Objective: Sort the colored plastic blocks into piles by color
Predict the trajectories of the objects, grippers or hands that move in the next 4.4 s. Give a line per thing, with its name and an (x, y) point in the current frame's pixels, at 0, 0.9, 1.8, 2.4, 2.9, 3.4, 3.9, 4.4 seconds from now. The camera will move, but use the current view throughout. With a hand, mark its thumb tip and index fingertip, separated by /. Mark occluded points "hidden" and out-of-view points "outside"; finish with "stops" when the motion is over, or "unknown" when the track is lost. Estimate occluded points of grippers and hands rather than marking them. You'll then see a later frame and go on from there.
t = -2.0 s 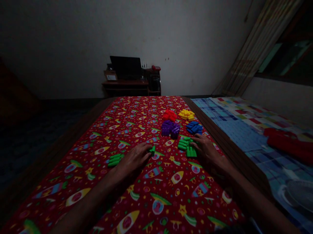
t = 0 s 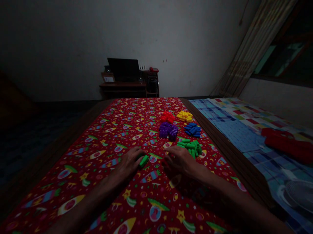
green plastic block: (144, 161) (158, 156) hidden hidden hidden hidden hidden hidden
left hand: (144, 156)/(145, 157) (144, 157)/(145, 147) (181, 156)/(184, 142) (175, 156)/(178, 142) (104, 136)/(100, 130) (91, 137)/(91, 135) (91, 138)/(91, 135) unknown
right hand: (169, 156)/(164, 151) (164, 160)/(162, 157) (200, 139)/(195, 141) (209, 131)/(201, 128) (210, 113)/(203, 115) (206, 115)/(201, 118) (204, 113)/(200, 115) (186, 105)/(181, 109)

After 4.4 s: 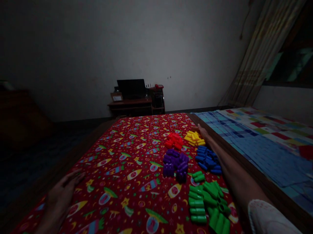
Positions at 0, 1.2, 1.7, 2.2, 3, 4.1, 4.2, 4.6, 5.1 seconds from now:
pile of multicolored plastic blocks: hidden (156, 183) (145, 186) (138, 179) (130, 174) (118, 187) (116, 189) (114, 189) (114, 178)
right hand: (196, 123)/(190, 127) (203, 150)/(197, 151) (162, 165)/(158, 160) (180, 198)/(175, 178) (149, 145)/(147, 144) (113, 155)/(114, 164) (106, 161)/(104, 166) (123, 184)/(120, 167) (100, 214)/(96, 182)

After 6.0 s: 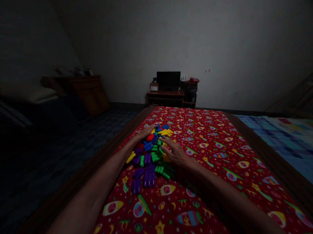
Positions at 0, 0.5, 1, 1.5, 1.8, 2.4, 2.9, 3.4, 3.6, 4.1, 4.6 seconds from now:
pile of multicolored plastic blocks: (151, 156) (151, 157) (157, 157) (158, 155) (158, 155) (158, 155) (168, 156) (176, 157) (171, 157) (185, 157) (184, 159)
right hand: (162, 147)/(158, 139) (161, 131)/(161, 136) (191, 143)/(184, 141) (224, 151)/(221, 148) (225, 151)/(222, 148) (242, 153)/(239, 151) stops

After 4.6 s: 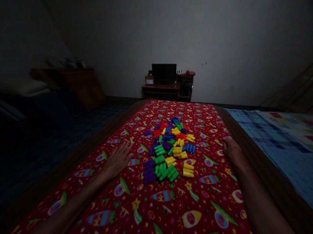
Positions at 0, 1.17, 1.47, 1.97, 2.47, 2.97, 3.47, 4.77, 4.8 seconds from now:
pile of multicolored plastic blocks: (169, 150) (173, 147) (173, 147) (176, 150) (172, 143) (169, 146) (172, 149) (168, 145) (167, 145)
left hand: (130, 155)/(131, 145) (162, 121)/(167, 121) (176, 116)/(178, 117) (181, 140)/(187, 134) (187, 172)/(193, 167) (154, 131)/(157, 128) (167, 116)/(169, 116) (158, 133)/(163, 127) (155, 131)/(160, 126)
right hand: (223, 143)/(220, 141) (222, 142)/(218, 141) (222, 142)/(219, 140) (223, 142)/(218, 141) (190, 129)/(185, 129) (183, 133)/(177, 132) (184, 170)/(184, 147) (184, 136)/(182, 135) (183, 137)/(181, 135)

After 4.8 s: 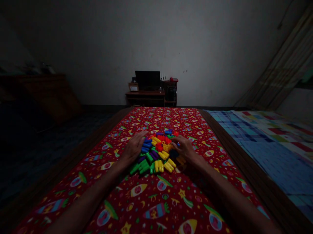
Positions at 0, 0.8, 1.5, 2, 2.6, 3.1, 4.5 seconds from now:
yellow plastic block: hidden hidden hidden (189, 151) (202, 131) stops
left hand: (144, 141)/(148, 135) (141, 142)/(143, 142) (140, 144)/(144, 143) (140, 144)/(143, 143) (140, 144)/(144, 142) (140, 144)/(143, 143) (162, 155)/(161, 155)
right hand: (173, 143)/(170, 142) (175, 140)/(175, 145) (174, 186)/(174, 180) (190, 148)/(186, 149) (205, 129)/(204, 128) (179, 162)/(175, 156) (177, 134)/(175, 137)

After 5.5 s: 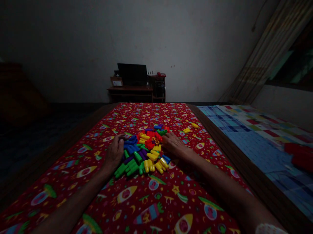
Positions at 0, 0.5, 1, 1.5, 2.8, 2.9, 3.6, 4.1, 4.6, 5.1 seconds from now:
yellow plastic block: (184, 131) (191, 127) (193, 130) hidden hidden hidden hidden hidden hidden hidden
yellow plastic block: (162, 166) (162, 166) (161, 167) (193, 130) hidden hidden hidden hidden hidden hidden
yellow plastic block: hidden hidden hidden hidden hidden hidden (159, 149) (160, 148) (190, 125) hidden
yellow plastic block: (149, 166) (149, 166) (149, 166) (149, 166) (149, 166) (149, 166) (149, 166) (149, 166) (149, 166) (160, 166)
left hand: (122, 140)/(125, 137) (123, 141)/(126, 137) (123, 141)/(126, 137) (123, 142)/(126, 137) (124, 142)/(127, 138) (124, 142)/(127, 138) (129, 141)/(130, 132) (144, 177)/(150, 150) (148, 172)/(153, 149) (150, 155)/(152, 146)
right hand: (162, 146)/(162, 142) (190, 126)/(188, 122) (161, 162)/(154, 158) (195, 127)/(194, 127) (157, 146)/(154, 142) (160, 145)/(156, 142) (189, 126)/(188, 123) (159, 152)/(156, 150) (189, 126)/(188, 124) (158, 154)/(160, 152)

